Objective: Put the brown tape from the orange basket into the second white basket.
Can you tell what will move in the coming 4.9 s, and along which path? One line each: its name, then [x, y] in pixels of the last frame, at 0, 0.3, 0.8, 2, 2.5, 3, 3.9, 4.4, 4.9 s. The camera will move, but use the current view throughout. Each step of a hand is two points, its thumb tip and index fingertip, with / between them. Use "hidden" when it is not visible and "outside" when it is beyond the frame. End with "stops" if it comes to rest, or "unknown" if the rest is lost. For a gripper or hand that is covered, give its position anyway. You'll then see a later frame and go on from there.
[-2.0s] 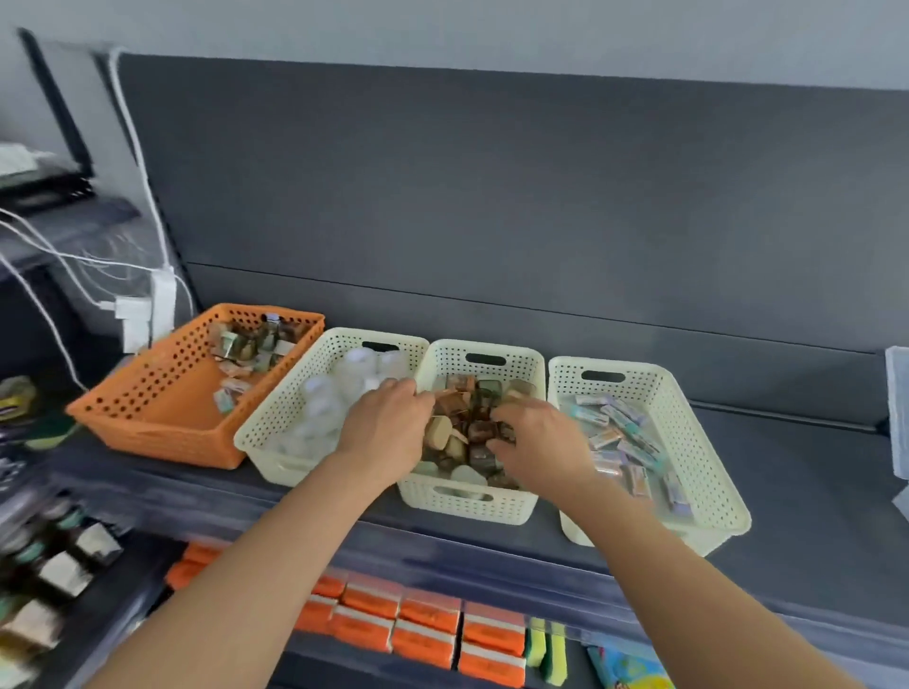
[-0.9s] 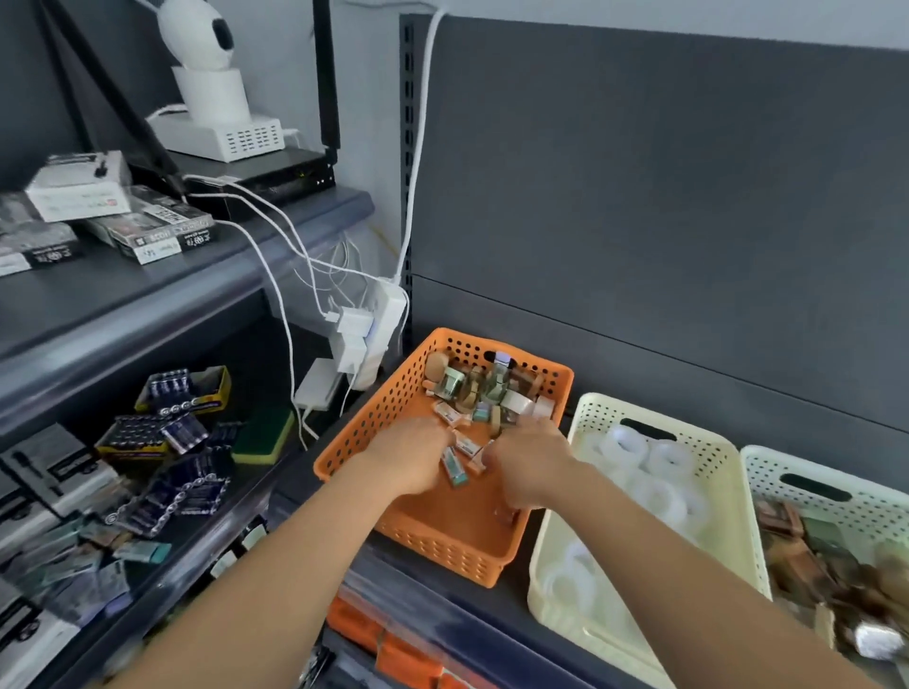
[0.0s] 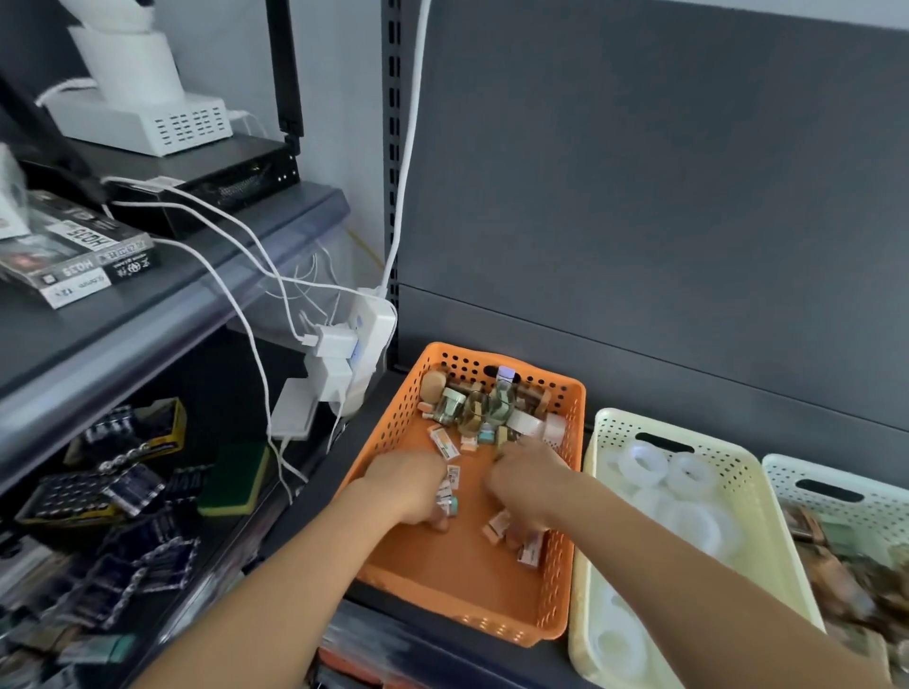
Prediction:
bunch of small wrapped erasers: [447, 496] [445, 504] [446, 492] outside outside hidden hidden hidden hidden
bunch of small wrapped erasers: [498, 527] [503, 532] [470, 499] outside outside outside hidden hidden hidden
left hand: [445, 525]/[430, 493] [444, 532]/[427, 502] [445, 524]/[431, 497] outside outside outside outside [548, 572]/[546, 567] [435, 474]/[448, 457]
right hand: [511, 538]/[502, 493] [536, 528]/[510, 489] [463, 518]/[476, 478] outside outside outside outside [626, 580]/[615, 541] [512, 472]/[509, 454]

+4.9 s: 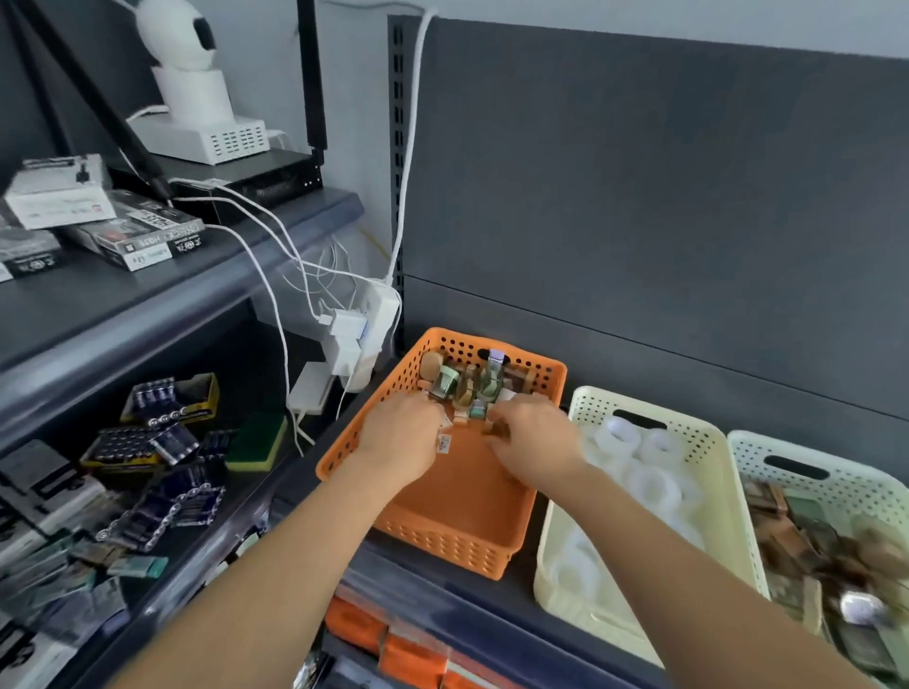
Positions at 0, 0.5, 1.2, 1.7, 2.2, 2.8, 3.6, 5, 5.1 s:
green translucent sharpener: [445, 381] [453, 372] [479, 351] [697, 426] [771, 498] stops
brown translucent sharpener: [466, 386] [483, 377] [508, 363] [747, 439] [859, 555] hidden hidden hidden hidden
green translucent sharpener: [489, 382] [489, 382] [489, 382] [489, 382] [489, 382] [489, 382] [487, 385] [814, 548] [857, 599]
brown translucent sharpener: hidden [512, 453] [512, 453] [512, 453] hidden hidden [504, 451] [900, 616] outside
left hand: [423, 428]/[436, 417] [428, 389]/[444, 356] [483, 360]/[484, 317] [715, 444]/[700, 386] [760, 523]/[789, 473] [736, 484]/[713, 472] [464, 396]/[484, 363] [854, 583]/[856, 518] [902, 636]/[896, 557]
right hand: [490, 429]/[490, 417] [465, 389]/[466, 358] [496, 372]/[511, 342] [731, 451]/[756, 413] [885, 578]/[874, 500] [810, 515]/[797, 470] [493, 443]/[510, 429] [864, 606]/[901, 546] [905, 646]/outside

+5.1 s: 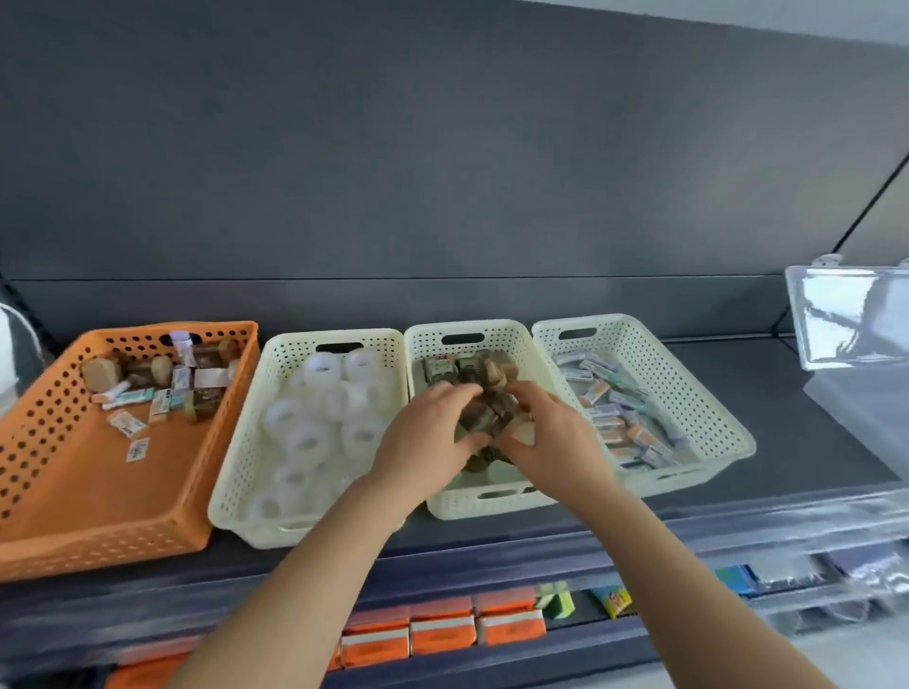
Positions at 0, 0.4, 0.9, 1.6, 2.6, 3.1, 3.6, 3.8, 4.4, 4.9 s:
green translucent sharpener: [474, 416] [490, 450] hidden hidden hidden hidden hidden hidden hidden hidden
brown translucent sharpener: [511, 423] [522, 442] hidden hidden hidden hidden hidden hidden hidden hidden
brown translucent sharpener: [102, 372] [102, 372] [102, 372] [102, 372] hidden hidden [236, 338] [331, 351] [469, 414] hidden
brown translucent sharpener: [214, 352] [214, 352] [214, 352] [214, 352] [202, 361] [188, 374] [279, 329] [373, 343] [504, 413] hidden
left hand: [491, 427]/[484, 376] [494, 456]/[502, 414] [417, 430]/[419, 421] [119, 414]/[142, 405] [106, 372]/[121, 358] [109, 372]/[127, 362] [256, 348]/[249, 314] [356, 364]/[343, 335] [482, 428]/[472, 411] [362, 401]/[360, 396]
right hand: [499, 432]/[504, 385] [531, 440]/[534, 449] [484, 423]/[466, 406] [218, 400]/[220, 388] [196, 361]/[208, 348] [170, 376]/[184, 357] [253, 339]/[277, 320] [352, 352]/[375, 331] [519, 417]/[511, 404] [465, 400]/[443, 392]

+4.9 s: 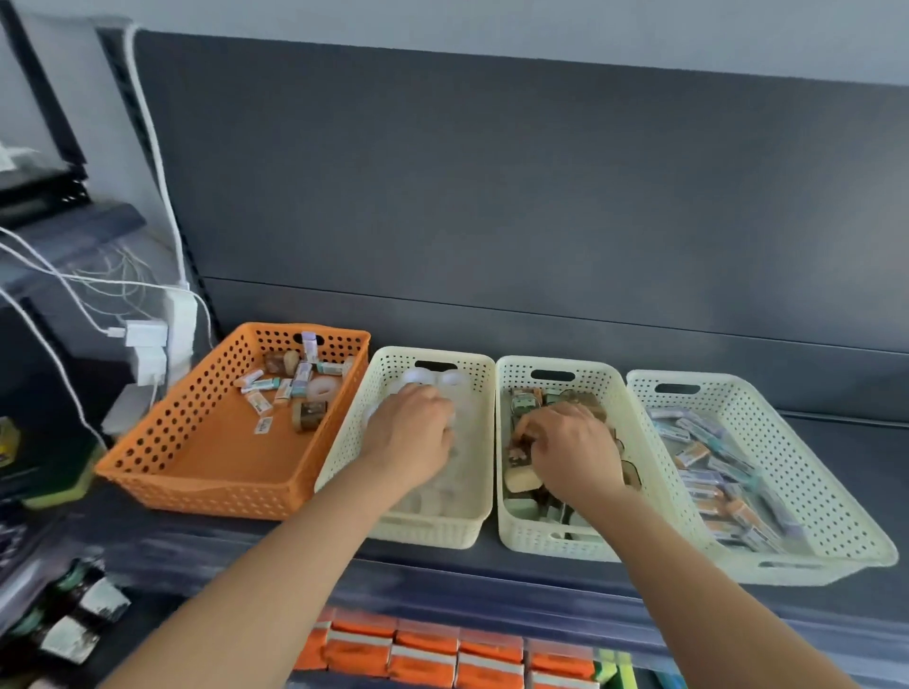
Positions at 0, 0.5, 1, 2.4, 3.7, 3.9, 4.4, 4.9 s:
bunch of small wrapped erasers: [271, 386] [271, 387] [271, 387] [245, 375] [714, 444] [730, 440] [714, 451] hidden
bunch of small wrapped erasers: [307, 357] [307, 357] [307, 357] [279, 366] [762, 464] [772, 462] [741, 469] hidden
left hand: [452, 417]/[449, 412] [270, 401]/[271, 399] [252, 401]/[269, 376] [250, 379]/[250, 378] [726, 453]/[712, 445] [724, 445]/[719, 438] [694, 480]/[711, 440] [617, 449]/[614, 435]
right hand: [548, 435]/[527, 423] [320, 390]/[321, 386] [286, 402]/[285, 376] [293, 374]/[296, 375] [754, 473]/[762, 480] [778, 470]/[783, 481] [743, 499]/[737, 478] [692, 457]/[677, 434]

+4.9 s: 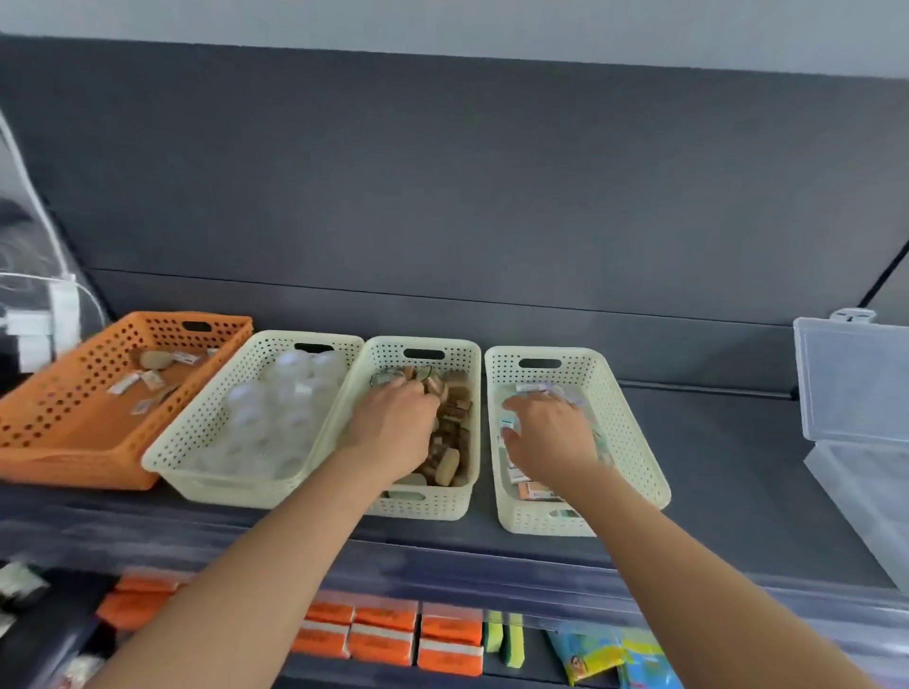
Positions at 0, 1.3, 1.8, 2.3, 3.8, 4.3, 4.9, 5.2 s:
brown translucent sharpener: [153, 359] [153, 359] [158, 353] [163, 346] [379, 380] hidden hidden hidden
brown translucent sharpener: hidden [177, 402] [183, 403] [183, 382] [415, 395] hidden hidden hidden
left hand: [431, 415]/[436, 403] [96, 391]/[121, 379] [140, 374]/[165, 343] [147, 352]/[169, 331] [365, 398]/[386, 361] [202, 342]/[215, 341] [158, 385]/[196, 360] [181, 373]/[202, 363]
right hand: [507, 421]/[504, 401] [158, 394]/[179, 385] [174, 388]/[184, 379] [149, 387]/[171, 364] [405, 386]/[417, 373] [269, 351]/[279, 337] [213, 349]/[218, 346] [223, 349]/[230, 350]

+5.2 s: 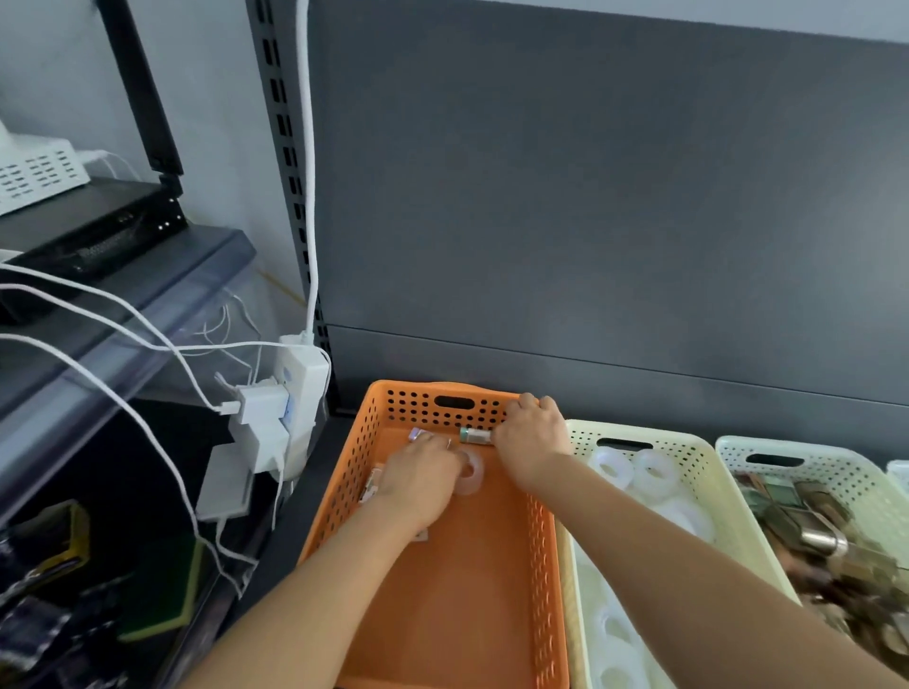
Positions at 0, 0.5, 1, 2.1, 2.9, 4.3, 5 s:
clear tape roll: [467, 473] [524, 434] [631, 482] hidden hidden hidden hidden
clear tape roll: hidden [567, 417] [671, 482] hidden hidden hidden hidden
bunch of small wrapped erasers: [374, 483] [374, 483] [374, 483] [419, 488] [424, 515] [419, 486] [693, 491]
bunch of small wrapped erasers: [462, 436] [462, 436] [462, 436] [448, 445] [426, 442] [438, 453] [730, 463]
left hand: [455, 470]/[469, 451] [521, 431]/[520, 427] [592, 538]/[636, 476] [390, 522]/[410, 469] [432, 507]/[416, 480] [427, 505]/[423, 457] [703, 499]/[715, 478]
right hand: [505, 439]/[500, 434] [571, 429]/[570, 414] [689, 528]/[670, 465] [467, 485]/[462, 448] [431, 448]/[437, 444] [445, 461]/[443, 459] [748, 496]/[746, 472]

